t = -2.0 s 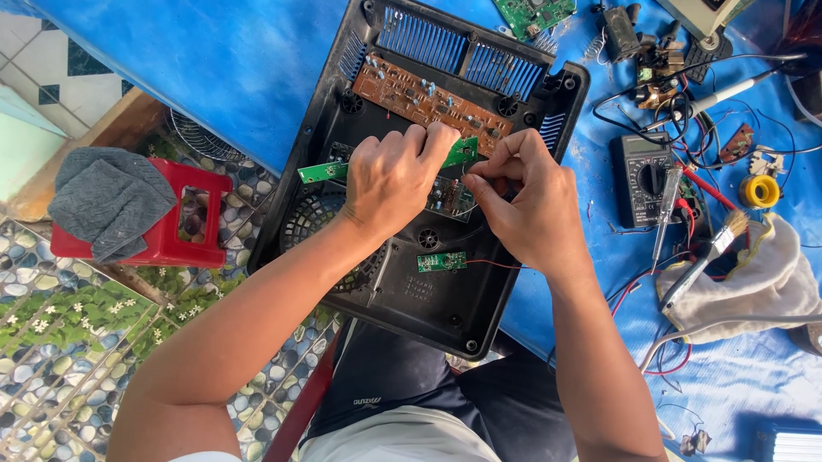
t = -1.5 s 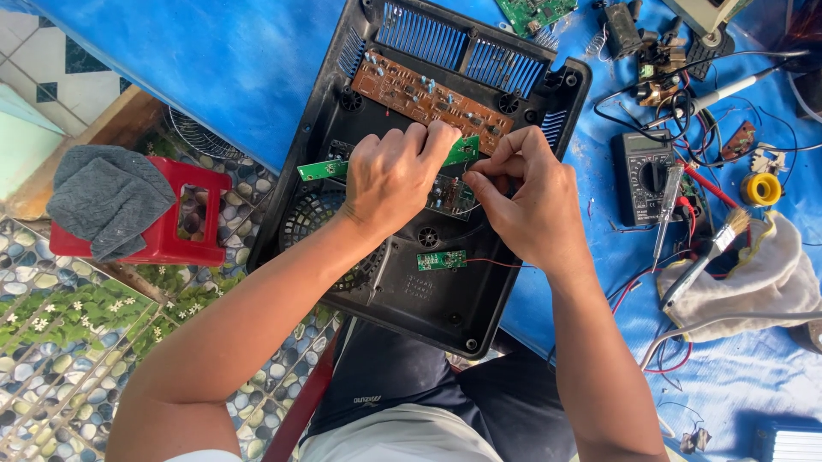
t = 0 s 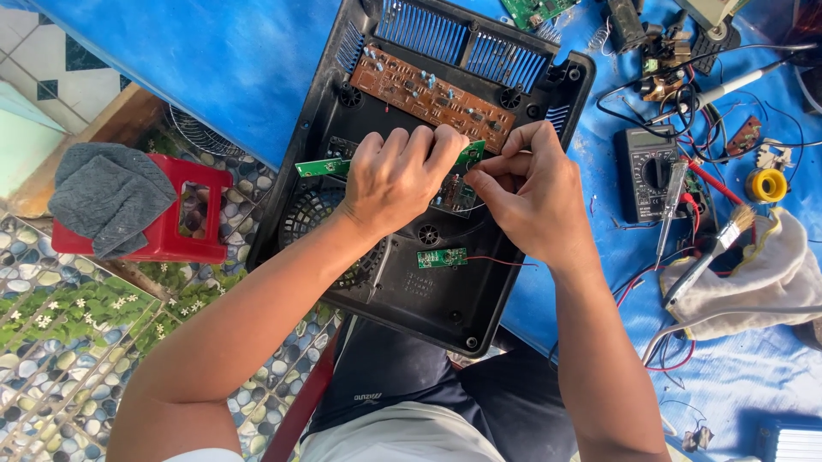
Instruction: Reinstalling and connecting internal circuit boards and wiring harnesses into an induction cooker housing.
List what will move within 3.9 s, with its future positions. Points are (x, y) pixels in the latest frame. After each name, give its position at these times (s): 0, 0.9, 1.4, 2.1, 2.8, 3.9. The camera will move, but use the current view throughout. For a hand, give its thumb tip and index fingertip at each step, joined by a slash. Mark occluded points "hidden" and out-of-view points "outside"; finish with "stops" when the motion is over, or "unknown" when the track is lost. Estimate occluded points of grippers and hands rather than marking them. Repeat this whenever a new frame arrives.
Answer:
long green circuit board: (389, 160) (390, 161) (392, 162) (392, 163) (406, 154) (424, 148)
thin white wire: (470, 208) (475, 206) (474, 208) (472, 206) (475, 208) (487, 214)
left hand: (442, 138)/(441, 141) (441, 144)/(442, 146) (447, 142)/(445, 147) (445, 143)/(441, 147) (453, 138)/(453, 149) (370, 94)/(355, 87)
right hand: (475, 178)/(503, 155) (487, 175)/(515, 149) (483, 177)/(510, 153) (482, 174)/(509, 150) (475, 176)/(481, 152) (489, 169)/(496, 161)

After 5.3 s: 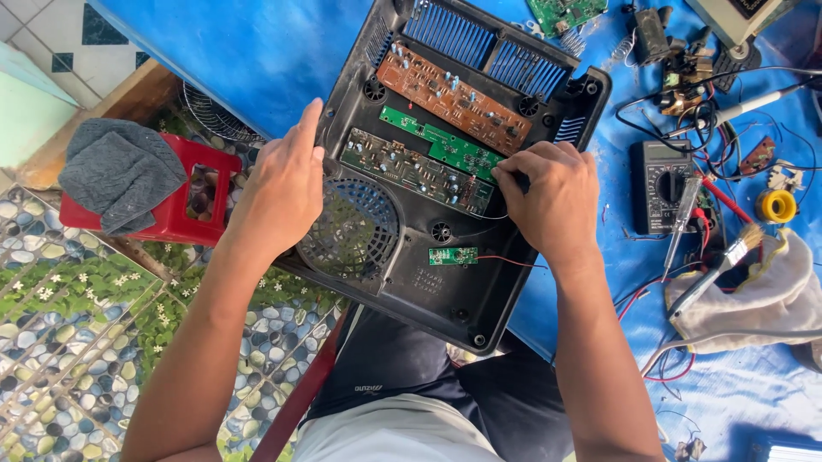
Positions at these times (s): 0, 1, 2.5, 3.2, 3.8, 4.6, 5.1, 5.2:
small green circuit board with red wire: (453, 255) (453, 255) (463, 287) (472, 280) (488, 266) stops
left hand: (315, 152)/(321, 100) (313, 149)/(317, 104) (319, 169)/(308, 111) (451, 296)/(455, 279) (464, 314)/(475, 280) (471, 315)/(474, 283) stops
right hand: (501, 174)/(502, 171) (500, 176)/(497, 166) (516, 263)/(522, 259) (507, 257)/(511, 240) (513, 237)/(523, 241) (501, 244)/(505, 243) stops

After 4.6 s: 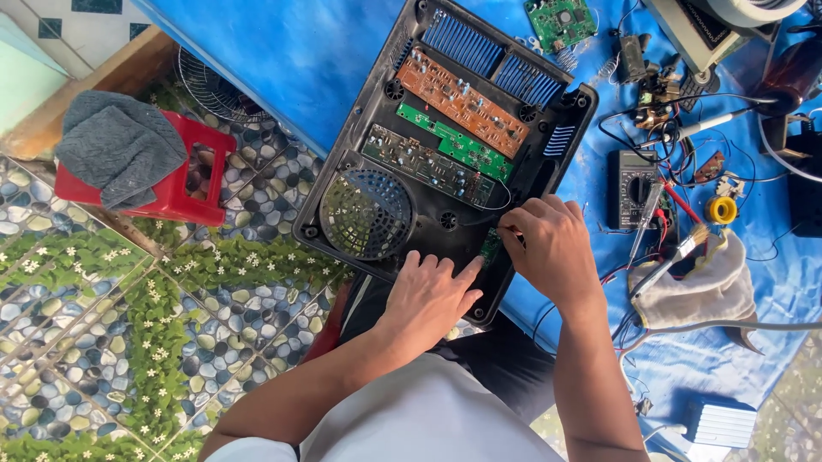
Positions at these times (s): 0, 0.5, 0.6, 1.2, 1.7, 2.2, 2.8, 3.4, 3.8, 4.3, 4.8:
right hand: (503, 229)/(506, 228) (503, 227)/(507, 226) (504, 226)/(507, 225) (499, 246)/(497, 234) (495, 240)/(503, 239) (521, 240)/(509, 226) (493, 242)/(499, 240) (500, 243)/(500, 239) (511, 239)/(500, 224) (493, 201)/(489, 182) (489, 195)/(491, 197)

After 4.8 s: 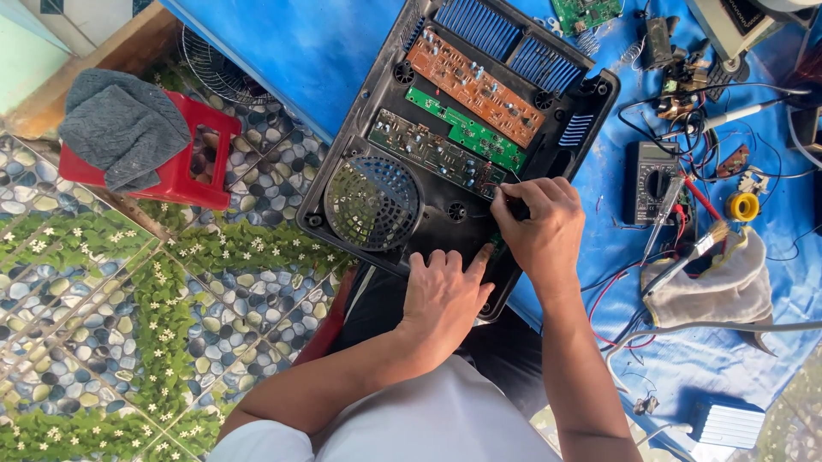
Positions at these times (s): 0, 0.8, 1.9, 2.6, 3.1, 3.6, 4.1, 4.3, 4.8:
right hand: (500, 188)/(502, 190) (501, 184)/(499, 184) (495, 187)/(490, 187) (494, 185)/(493, 188) (497, 188)/(495, 189) (499, 187)/(495, 189) (495, 185)/(489, 187) (491, 186)/(484, 187) (491, 193)/(481, 188)

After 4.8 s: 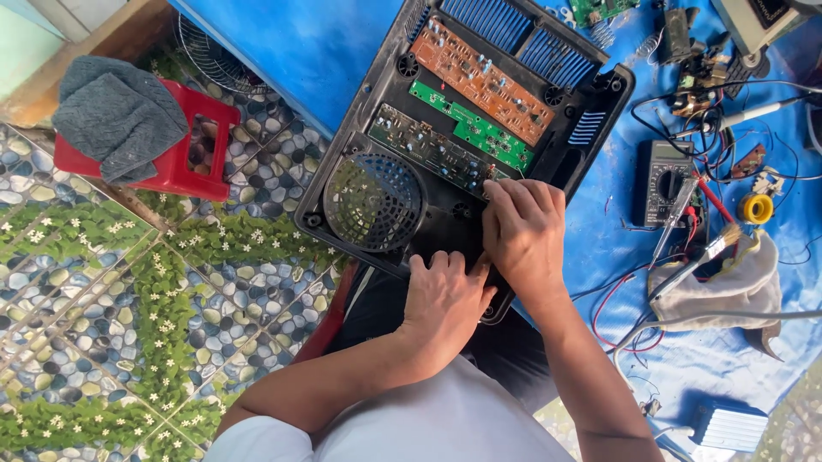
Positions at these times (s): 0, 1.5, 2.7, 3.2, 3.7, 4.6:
left hand: (492, 287)/(482, 268) (478, 225)/(485, 185) (481, 216)/(483, 179) (483, 216)/(482, 179) (488, 215)/(475, 180) (311, 182)/(310, 150)
right hand: (495, 194)/(485, 189) (502, 195)/(497, 188) (495, 192)/(494, 185) (490, 184)/(489, 186) (488, 185)/(487, 180) (543, 228)/(554, 213)

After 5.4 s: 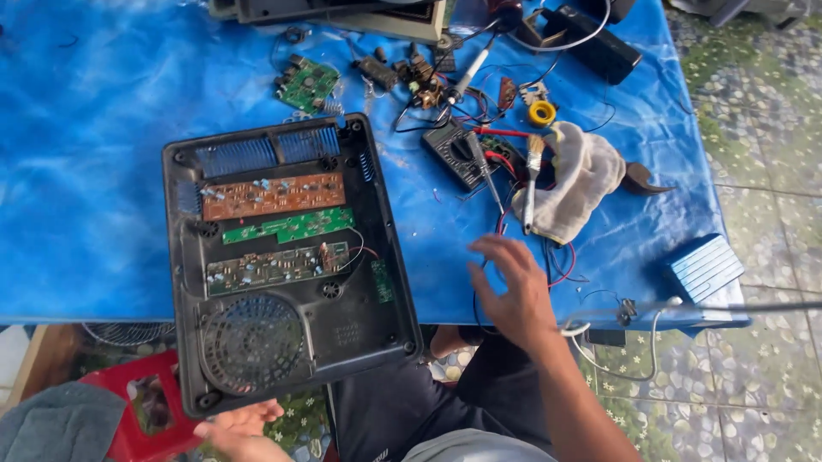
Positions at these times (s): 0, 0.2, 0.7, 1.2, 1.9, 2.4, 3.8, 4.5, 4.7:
left hand: (197, 429)/(265, 403) (300, 402)/(319, 404) (346, 379)/(333, 382) (343, 379)/(331, 381) (332, 383)/(335, 386) (332, 381)/(334, 392) (332, 379)/(329, 399) (335, 378)/(331, 391) (337, 379)/(333, 390)
right hand: (469, 265)/(468, 247) (463, 221)/(459, 199) (457, 218)/(454, 210) (350, 244)/(340, 236) (347, 239)/(339, 228) (338, 240)/(335, 227) (337, 206)/(331, 190) (452, 218)/(448, 201) (497, 220)/(493, 207)

